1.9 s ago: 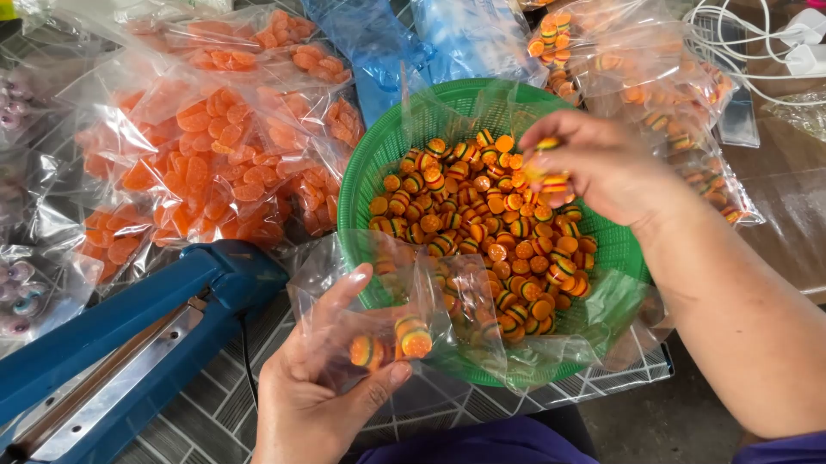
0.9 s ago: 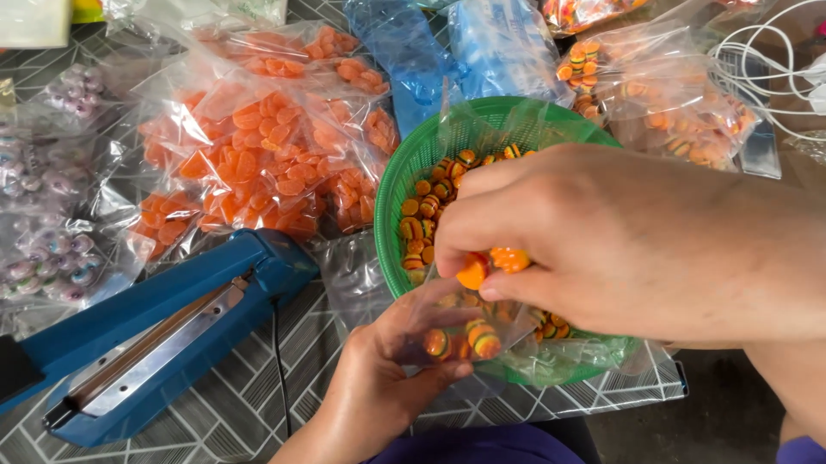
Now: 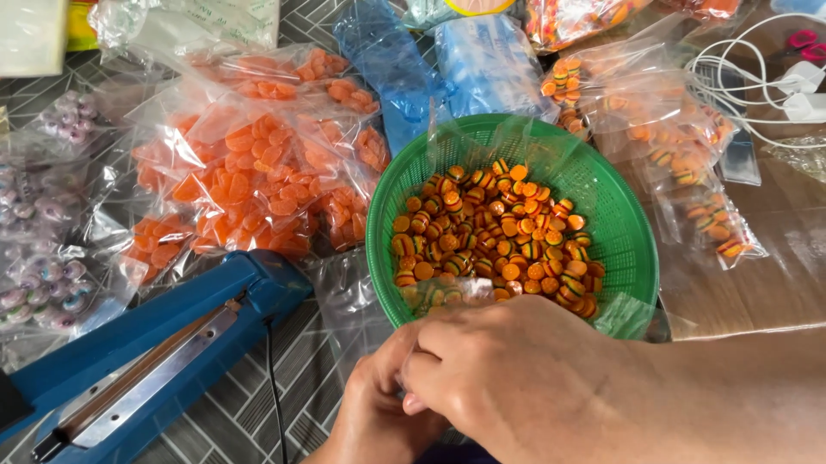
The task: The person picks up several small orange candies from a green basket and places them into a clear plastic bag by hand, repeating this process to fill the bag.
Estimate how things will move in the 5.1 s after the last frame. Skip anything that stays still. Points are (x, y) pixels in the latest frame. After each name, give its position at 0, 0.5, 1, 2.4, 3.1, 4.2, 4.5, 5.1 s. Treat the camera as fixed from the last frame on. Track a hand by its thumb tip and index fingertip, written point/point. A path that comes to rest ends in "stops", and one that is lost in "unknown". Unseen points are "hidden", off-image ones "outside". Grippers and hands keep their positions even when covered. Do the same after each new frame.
small clear plastic bag: (454, 296) (613, 22) outside (596, 55) stops
small clear plastic bag: hidden hidden (379, 333) (483, 394) (474, 406) (467, 396) (473, 390) (473, 384)
handful of orange burger candies: hidden hidden hidden hidden hidden hidden (567, 294) (590, 241)
left hand: (474, 400)/(457, 350) (412, 351)/(406, 309) (381, 375)/(379, 369) (450, 390)/(446, 375) (407, 356)/(439, 354) (413, 361)/(433, 347) (421, 340)/(444, 336) (421, 339)/(441, 332)
right hand: (446, 402)/(424, 395) (552, 73)/(539, 76) outside (539, 375)/(528, 371) (546, 353)/(534, 335) (578, 320)/(545, 269) (575, 312)/(545, 282) (632, 202)/(583, 211)

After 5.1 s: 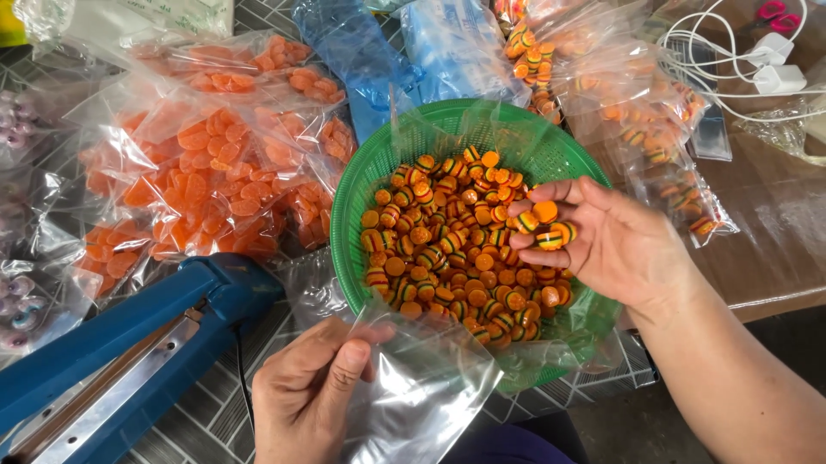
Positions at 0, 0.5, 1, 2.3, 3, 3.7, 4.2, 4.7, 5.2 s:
small clear plastic bag: (419, 384) (398, 389) (413, 371) (444, 341) (435, 343) (410, 325) (418, 327) stops
handful of orange burger candies: (545, 227) (477, 227) (487, 222) (416, 324) (420, 368) (396, 341) (409, 347) stops
handful of orange burger candies: hidden hidden hidden hidden hidden (513, 231) (520, 263) stops
left hand: (363, 341)/(388, 331) (342, 347)/(364, 333) (363, 327)/(375, 351) (442, 352)/(386, 245) (444, 401)/(427, 325) (420, 375)/(400, 302) (431, 375)/(411, 309) stops
right hand: (583, 185)/(537, 197) (469, 247)/(451, 226) (487, 243)/(467, 211) (422, 375)/(391, 320) (517, 260)/(491, 228) (515, 250)/(500, 224) (546, 243)/(513, 227) (553, 230)/(505, 219) (525, 259)/(510, 229)

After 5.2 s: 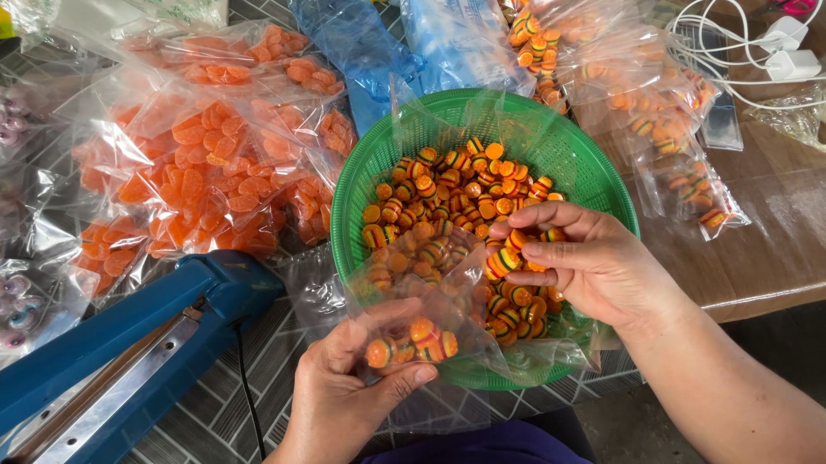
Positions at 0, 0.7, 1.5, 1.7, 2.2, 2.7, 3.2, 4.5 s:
small clear plastic bag: (419, 325) (422, 330) (428, 374) (426, 390) (512, 162) (522, 54) (525, 18) (525, 18)
small clear plastic bag: hidden hidden hidden hidden hidden (353, 327) (337, 329) (427, 441)
handful of orange burger candies: (519, 253) (541, 255) (424, 366) hidden hidden hidden hidden hidden
left hand: (429, 370)/(414, 308) (431, 372)/(414, 310) (453, 403)/(445, 365) (450, 408)/(439, 371) (442, 420)/(448, 355) (385, 388)/(381, 377) (360, 391)/(375, 367) (387, 414)/(399, 410)
right hand: (529, 253)/(514, 221) (520, 275)/(494, 214) (440, 385)/(388, 364) outside/(409, 410) (720, 191)/(650, 186) unknown

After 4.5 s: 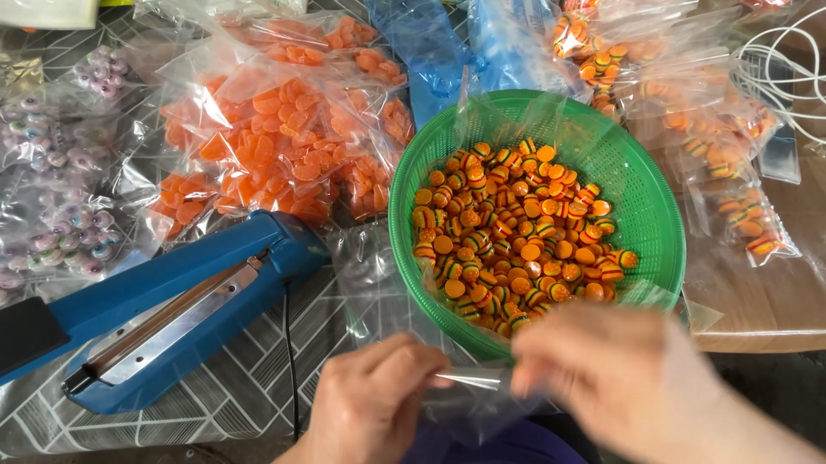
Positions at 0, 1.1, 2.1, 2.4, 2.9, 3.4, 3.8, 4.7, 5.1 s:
small clear plastic bag: (471, 393) (408, 381) (429, 381) (431, 380) (430, 377) (432, 379) (434, 379) (507, 271) (550, 295)
handful of orange burger candies: hidden (483, 183) (465, 215) (478, 200) (485, 236) (496, 223) (493, 213) (557, 167) (547, 184)
left hand: (435, 365)/(444, 366) (361, 340)/(383, 314) (385, 337)/(404, 312) (386, 338)/(405, 313) (387, 337)/(404, 312) (389, 338)/(404, 313) (393, 337)/(409, 317) (472, 224)/(476, 174) (557, 321)/(548, 230)
right hand: (515, 352)/(522, 351) (476, 200)/(457, 184) (461, 238)/(451, 215) (468, 225)/(466, 220) (485, 265)/(469, 230) (485, 242)/(469, 227) (494, 223)/(484, 211) (523, 229)/(496, 184) (518, 259)/(506, 215)

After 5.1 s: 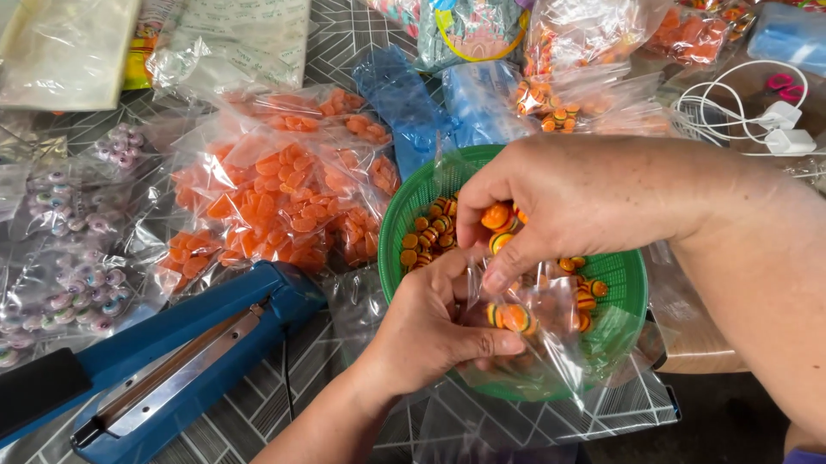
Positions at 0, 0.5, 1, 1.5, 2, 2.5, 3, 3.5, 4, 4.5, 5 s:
small clear plastic bag: (516, 322) (530, 299) (526, 298) (513, 296) (501, 295) (389, 317) (396, 342) (417, 343) (408, 347) (410, 339) (411, 338)
handful of orange burger candies: (503, 229) (513, 281) (503, 281) (497, 280) (485, 292) (382, 312) (382, 331) (407, 334) stops
handful of orange burger candies: hidden hidden hidden hidden hidden hidden hidden (499, 231) (495, 238) (491, 244) (488, 251)
left hand: (521, 343)/(512, 267) (523, 330)/(522, 259) (524, 322)/(514, 241) (526, 314)/(510, 244) (512, 345)/(507, 285) (410, 351)/(403, 287) (400, 365)/(390, 297) (430, 369)/(426, 298) (421, 371)/(414, 294) (397, 349)/(408, 278) (353, 317)/(410, 278)
right hand: (484, 292)/(474, 257) (495, 240)/(505, 246) (501, 243)/(502, 229) (508, 314)/(481, 277) (482, 262)/(476, 271) (503, 251)/(483, 248) (488, 302)/(484, 280) (500, 253)/(489, 240) (488, 287)/(485, 287) (480, 320)/(477, 288) (493, 269)/(491, 255)

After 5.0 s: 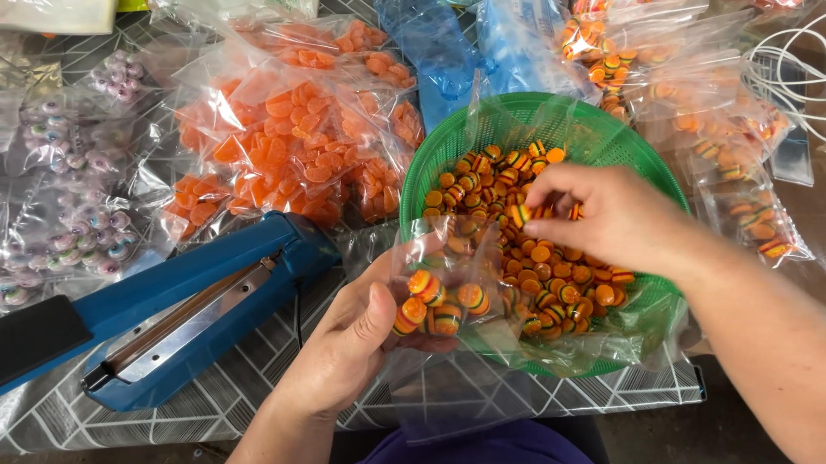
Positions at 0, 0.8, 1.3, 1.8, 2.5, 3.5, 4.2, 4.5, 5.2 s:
small clear plastic bag: (445, 309) (459, 308) (460, 312) (470, 323) (468, 320) (479, 305) (571, 277) (605, 118) outside
handful of orange burger candies: (436, 304) (446, 304) (452, 306) (460, 317) (453, 312) hidden hidden hidden hidden
handful of orange burger candies: (527, 214) (603, 199) (556, 226) (522, 246) (515, 262) (487, 287) hidden hidden hidden
left hand: (384, 284)/(442, 241) (461, 341)/(462, 240) (467, 341)/(463, 235) (475, 351)/(476, 245) (486, 345)/(487, 248) (483, 349)/(479, 254) (503, 356)/(514, 316) (459, 287)/(461, 251) (397, 335)/(394, 313)
right hand: (531, 235)/(530, 219) (605, 176)/(582, 166) (551, 342)/(488, 277) (531, 327)/(453, 289) (529, 341)/(461, 323) (475, 285)/(483, 263) (820, 223)/(768, 181) unknown

